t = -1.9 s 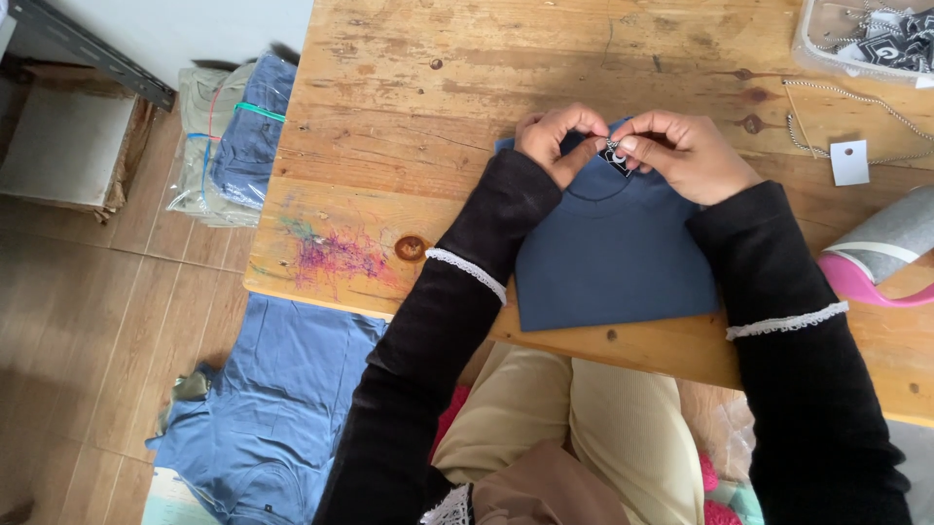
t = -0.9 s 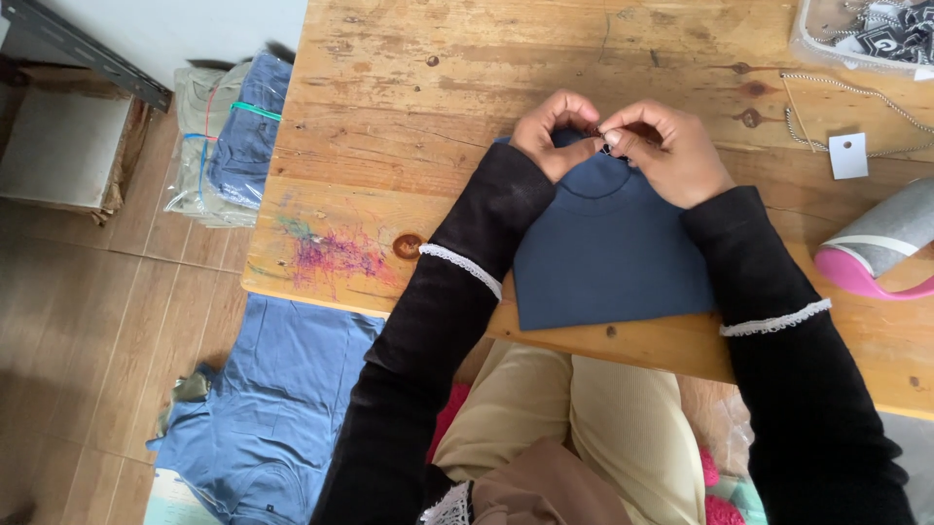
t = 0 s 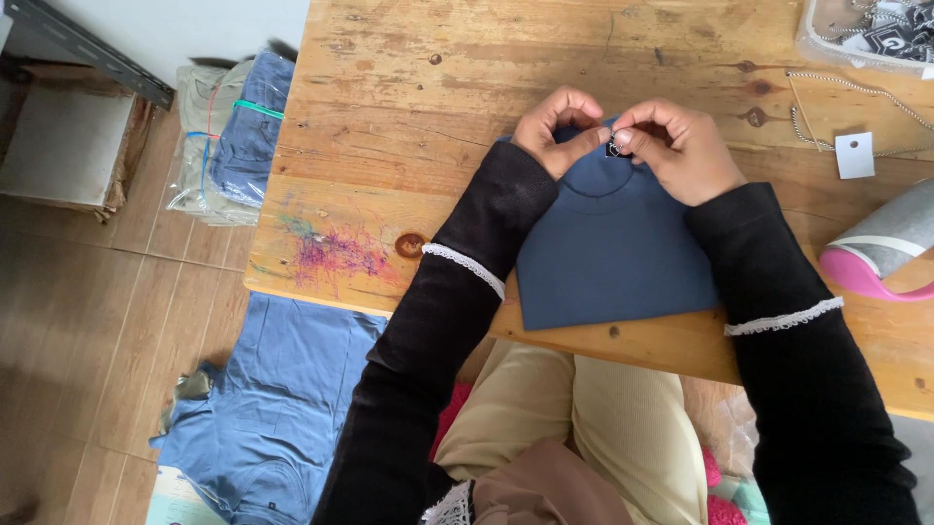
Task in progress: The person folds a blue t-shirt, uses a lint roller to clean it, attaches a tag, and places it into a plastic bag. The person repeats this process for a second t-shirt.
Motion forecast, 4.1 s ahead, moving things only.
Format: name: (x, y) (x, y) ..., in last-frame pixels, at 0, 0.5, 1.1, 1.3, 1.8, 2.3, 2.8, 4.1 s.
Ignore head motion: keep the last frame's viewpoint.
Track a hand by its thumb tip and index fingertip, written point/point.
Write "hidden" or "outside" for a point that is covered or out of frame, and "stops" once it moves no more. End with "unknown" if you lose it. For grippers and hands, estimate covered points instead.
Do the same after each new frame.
black logo tag with chain: (614, 144) (610, 144) (613, 139) (615, 140) (612, 138) (609, 173) stops
clear plastic bag: hidden hidden hidden hidden hidden hidden (915, 484) outside
left hand: (608, 135)/(599, 120) (601, 143)/(593, 116) (591, 141)/(588, 123) (589, 137)/(582, 124) (597, 245)/(589, 164) (598, 311)/(584, 225) outside (739, 496)/(758, 439)
right hand: (618, 135)/(615, 133) (613, 142)/(611, 125) (628, 133)/(625, 128) (631, 134)/(629, 131) (616, 144)/(613, 122) (606, 278)/(622, 213) (835, 448)/(884, 447) outside

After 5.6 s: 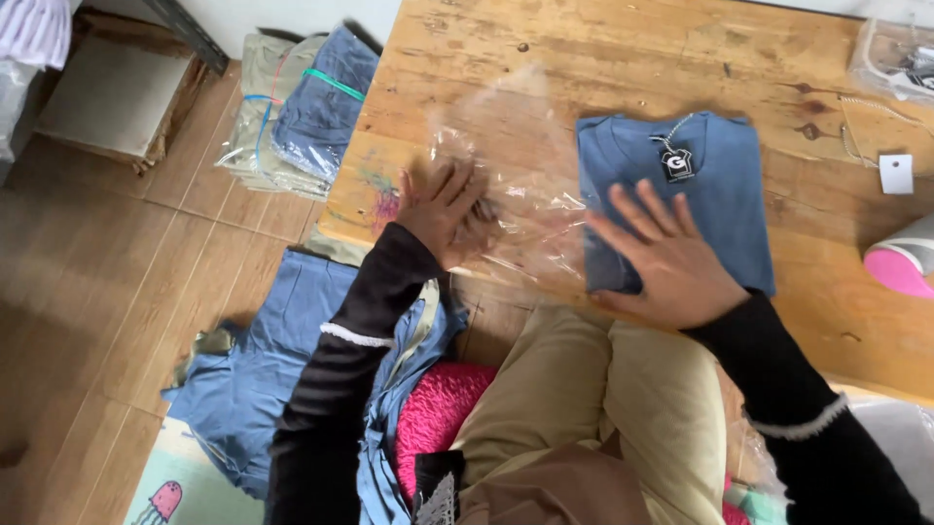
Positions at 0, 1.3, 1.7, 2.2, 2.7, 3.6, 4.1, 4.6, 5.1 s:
folded blue t-shirt: (676, 204) (676, 204) (676, 204) (676, 213) outside (571, 184) (650, 147) (845, 285) (803, 329)
black logo tag with chain: (676, 163) (676, 163) (676, 163) (679, 163) hidden hidden (643, 239) (792, 386) (785, 433)
clear plastic bag: (511, 182) (555, 203) (561, 210) (551, 185) (510, 167) (510, 167) (513, 249) (560, 269) (572, 252)
left hand: (486, 248)/(485, 185) (490, 224)/(468, 165) (500, 253)/(476, 156) (546, 283)/(541, 192) (529, 198)/(530, 148) (518, 158)/(519, 119) (569, 275)/(552, 207) (589, 357)/(581, 301) (579, 292)/(566, 282)
right hand: (594, 305)/(589, 217) (579, 384)/(537, 380) (627, 316)/(605, 267) (666, 162)/(677, 129) (693, 31)/outside (621, 166)/(607, 133) (695, 168)/(678, 133) (897, 310)/(915, 268) (863, 375)/(861, 332)

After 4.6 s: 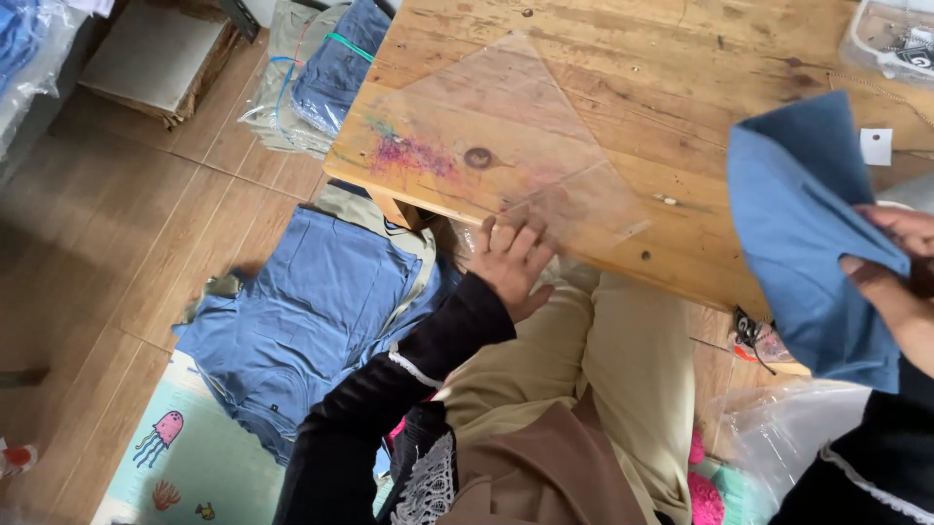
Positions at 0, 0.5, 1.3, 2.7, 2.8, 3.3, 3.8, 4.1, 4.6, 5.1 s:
folded blue t-shirt: (810, 241) (762, 271) (654, 263) (715, 301) (690, 307) (666, 277) (706, 298) (676, 229) (682, 208) (669, 206)
black logo tag with chain: (749, 330) (728, 356) (696, 365) hidden hidden (611, 362) (628, 332) (638, 314) (654, 284) hidden
clear plastic bag: (511, 153) (525, 144) (572, 117) (739, 273) (695, 279) (703, 222) (737, 221) (695, 81) (701, 49) (682, 65)
left hand: (560, 295)/(556, 239) (556, 234)/(545, 224) (547, 191)/(567, 177) (681, 292)/(693, 285) (697, 321)/(713, 320) (651, 293)/(558, 201) (630, 339)/(644, 280) (610, 253)/(630, 188) (636, 229)/(661, 180) (611, 240)/(623, 198)
right hand: (850, 257)/(869, 216) (802, 301)/(802, 260) (695, 304)/(671, 266) (717, 353)/(715, 316) (706, 347)/(709, 317) (687, 324)/(687, 293) (737, 372)/(727, 343) (714, 261)/(699, 229) (711, 238)/(697, 213) (720, 233)/(723, 200)

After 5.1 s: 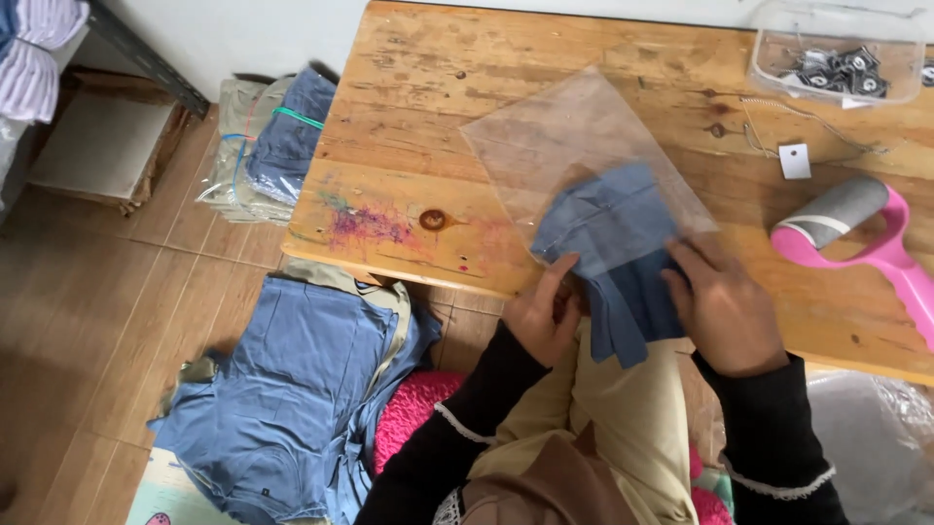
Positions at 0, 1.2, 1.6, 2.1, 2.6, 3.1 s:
folded blue t-shirt: (616, 255) (566, 193) (570, 198) (578, 245) (447, 253) (565, 144)
black logo tag with chain: hidden (614, 288) (607, 296) (574, 315) (493, 297) (632, 116)
clear plastic bag: (584, 178) (527, 147) (527, 150) (546, 241) (372, 212) (513, 191)
left hand: (568, 294)/(572, 256) (530, 266)/(530, 231) (516, 249)/(520, 230) (447, 160)/(473, 124) (426, 167)/(439, 152) (342, 108)/(360, 68)
right hand: (667, 275)/(665, 244) (653, 212)/(657, 175) (652, 176)/(653, 171) (755, 97)/(735, 85) (474, 322)/(511, 235) (679, 155)/(759, 20)

